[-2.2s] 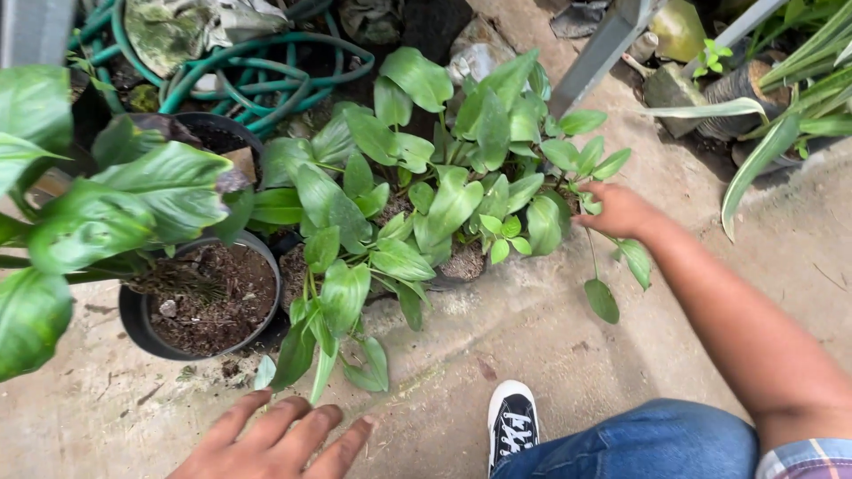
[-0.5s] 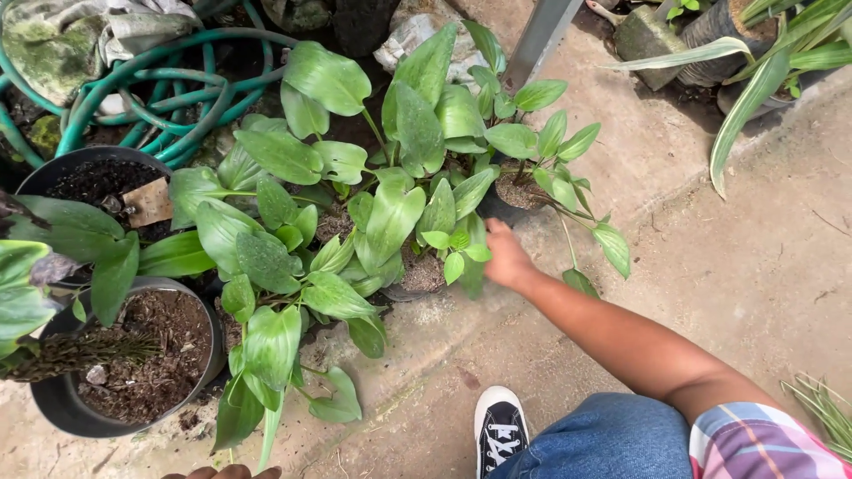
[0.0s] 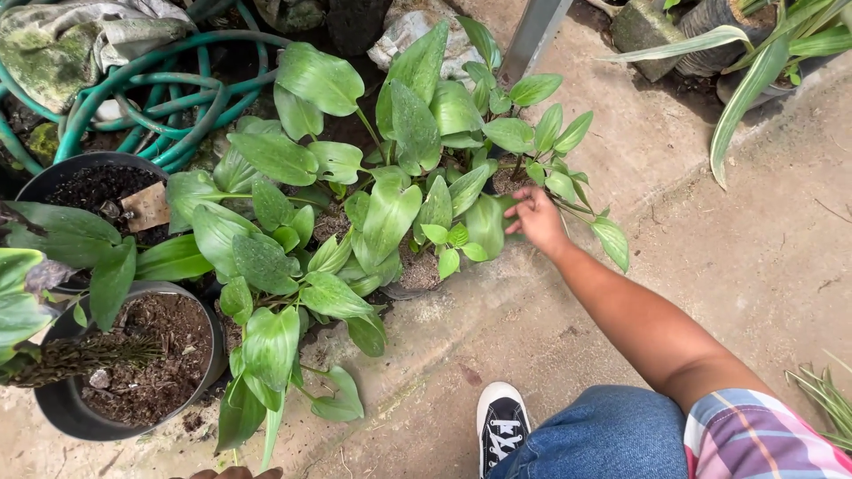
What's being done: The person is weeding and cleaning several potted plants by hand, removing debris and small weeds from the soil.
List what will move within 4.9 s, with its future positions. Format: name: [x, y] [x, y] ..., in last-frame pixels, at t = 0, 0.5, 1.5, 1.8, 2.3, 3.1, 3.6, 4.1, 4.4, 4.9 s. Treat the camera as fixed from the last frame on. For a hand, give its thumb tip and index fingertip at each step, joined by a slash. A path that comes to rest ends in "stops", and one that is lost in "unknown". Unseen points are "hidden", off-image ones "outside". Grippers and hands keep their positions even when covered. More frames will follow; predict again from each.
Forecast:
small light-green weed sprig: [451, 245] [451, 245] [451, 245] [451, 245] [457, 287] [446, 293] [446, 293] [446, 293] [446, 293] [458, 292]
right hand: [519, 207]/[515, 197] [502, 170]/[505, 157] [457, 202]/[428, 175] [442, 250]/[432, 233] [450, 235]/[432, 241] [443, 222]/[427, 193] [423, 211]/[422, 195] [413, 245]/[413, 218] [409, 220]/[420, 171] [434, 256]/[407, 204]

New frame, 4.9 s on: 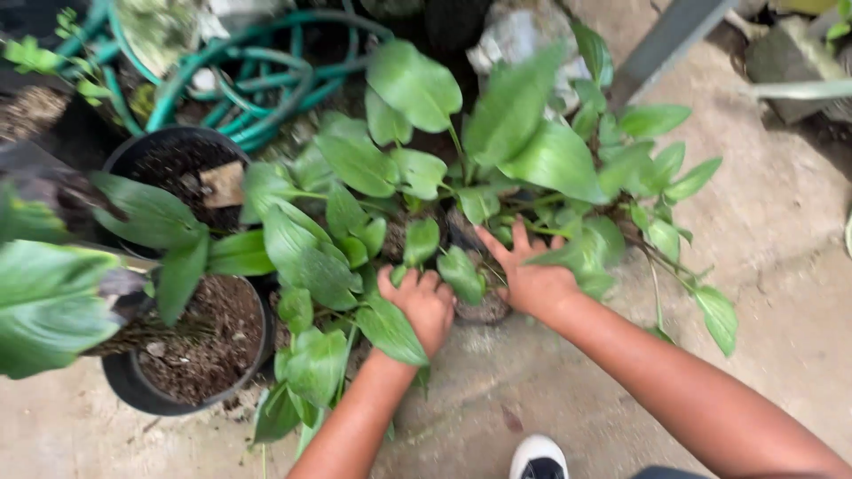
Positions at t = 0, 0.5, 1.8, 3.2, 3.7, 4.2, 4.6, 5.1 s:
small light-green weed sprig: [519, 335] [529, 334] [538, 359] stops
left hand: [452, 300]/[444, 296] [455, 314]/[456, 263] [451, 319]/[460, 279] [370, 366]/[380, 338] [377, 327]/[380, 302] [381, 365]/[379, 360] [351, 382]/[346, 382] [354, 388]/[340, 405]
right hand: [500, 291]/[481, 229] [482, 248]/[500, 252] [483, 258]/[485, 242] [446, 349]/[444, 327] [422, 348]/[409, 328] [416, 360]/[394, 350] [446, 323]/[433, 304] [400, 269]/[402, 264]

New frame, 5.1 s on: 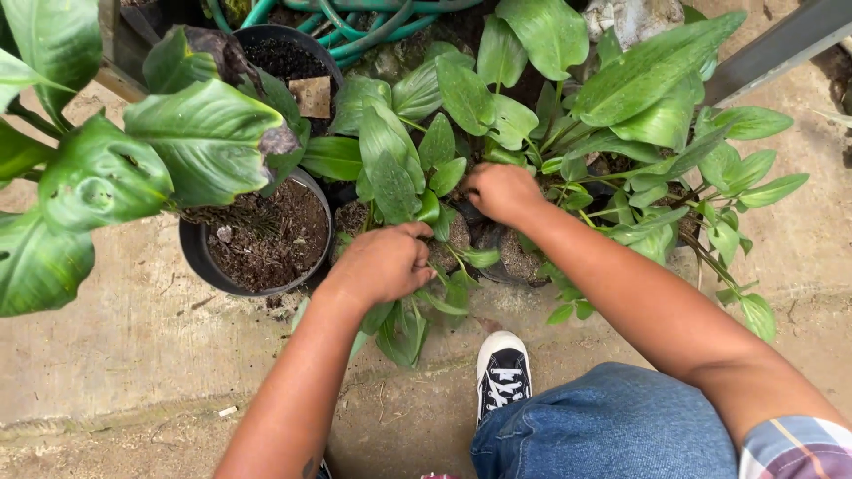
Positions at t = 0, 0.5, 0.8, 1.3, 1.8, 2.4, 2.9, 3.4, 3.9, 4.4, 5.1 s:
left hand: [431, 276]/[417, 288] [428, 272]/[415, 281] [425, 268]/[412, 274] [427, 272]/[414, 281] [423, 271]/[409, 279] [417, 263]/[409, 271] [413, 267]/[405, 275] [411, 269]/[405, 274] [392, 233]/[400, 230] [365, 253]/[355, 227] [293, 356]/[316, 345]
right hand: [470, 197]/[471, 194] [467, 214]/[478, 207] [480, 209]/[475, 199] [507, 227]/[495, 217] [498, 220]/[488, 215] [480, 214]/[480, 213] [499, 212]/[503, 211] [502, 205]/[492, 185] [483, 242]/[469, 222] [500, 271]/[475, 271] [414, 261]/[422, 254]

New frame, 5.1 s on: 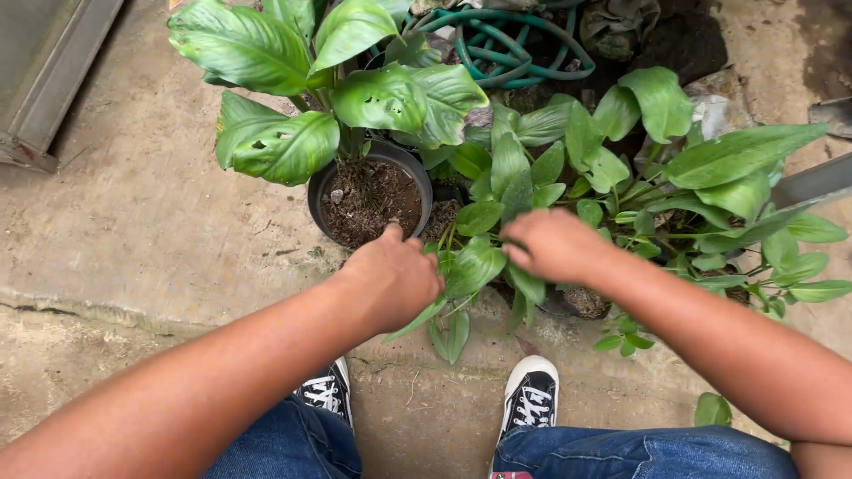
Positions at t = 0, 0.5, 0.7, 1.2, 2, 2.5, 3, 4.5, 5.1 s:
left hand: [406, 288]/[419, 288] [409, 322]/[447, 308] [461, 341]/[479, 308] [414, 305]/[428, 289] [385, 322]/[393, 301] [450, 312]/[474, 299] [428, 261]/[453, 217] [430, 315]/[402, 313] [430, 317]/[400, 313]
right hand: [505, 251]/[508, 249] [498, 305]/[492, 299] [497, 311]/[479, 296] [518, 276]/[526, 272] [513, 285]/[490, 268] [488, 234]/[480, 196] [500, 234]/[501, 202] [516, 262]/[496, 249] [529, 264]/[508, 237]

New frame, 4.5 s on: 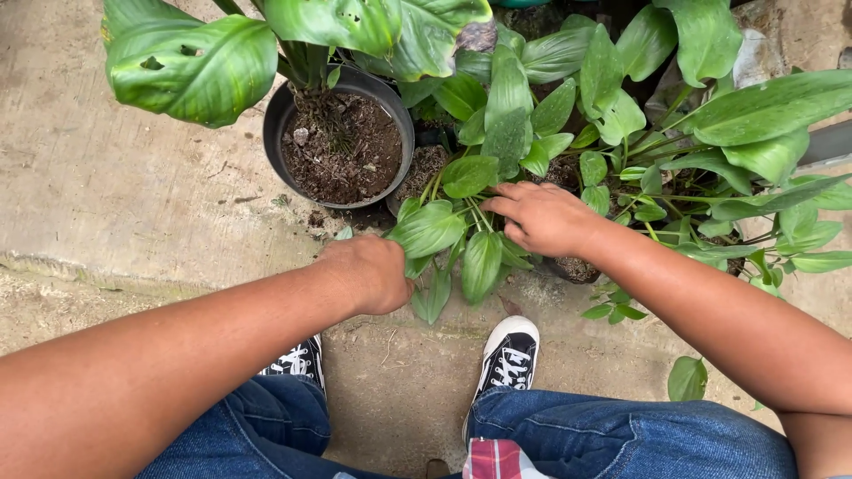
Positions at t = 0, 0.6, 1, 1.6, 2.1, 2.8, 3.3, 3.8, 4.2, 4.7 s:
left hand: [410, 286]/[379, 280] [411, 287]/[376, 279] [404, 288]/[373, 283] [404, 287]/[375, 283] [398, 282]/[372, 279] [396, 269]/[382, 252] [393, 272]/[382, 261] [396, 326]/[397, 290] [402, 350]/[415, 307] [354, 311]/[352, 277]
right hand: [509, 223]/[488, 207] [524, 226]/[502, 193] [503, 207]/[513, 207] [509, 188]/[521, 185] [540, 133]/[538, 119] [686, 76]/[689, 10] [632, 166]/[622, 115] [628, 243]/[603, 229] [591, 244]/[572, 236] [495, 233]/[480, 224]

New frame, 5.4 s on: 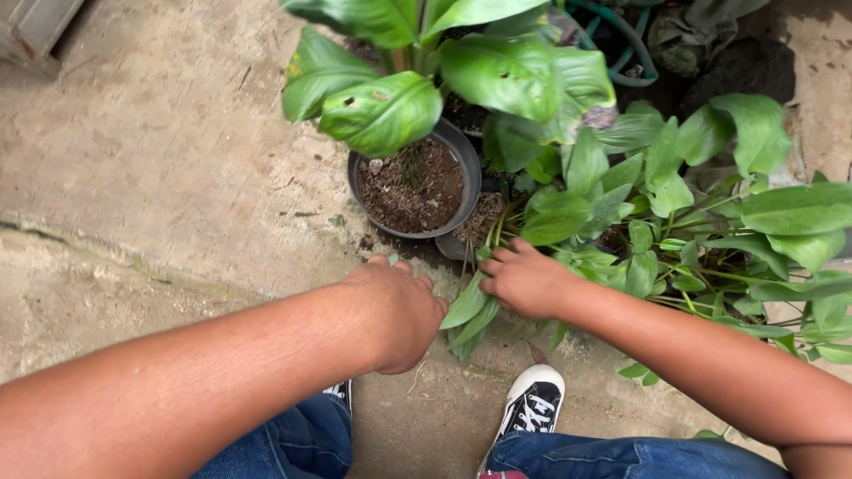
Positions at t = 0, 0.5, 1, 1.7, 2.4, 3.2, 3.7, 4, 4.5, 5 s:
left hand: [422, 337]/[425, 310] [424, 320]/[422, 303] [427, 329]/[426, 298] [420, 323]/[418, 289] [465, 314]/[471, 295] [476, 245]/[482, 227] [458, 241]/[455, 225] [457, 251]/[444, 229] [466, 271]/[453, 244] [459, 267]/[451, 240]
right hand: [503, 300]/[487, 283] [519, 302]/[499, 291] [531, 346]/[524, 344] [518, 320]/[484, 293] [524, 277]/[496, 230] [533, 292]/[514, 269] [539, 273]/[544, 241] [537, 273]/[533, 238] [516, 305]/[517, 294] [515, 300]/[525, 288]

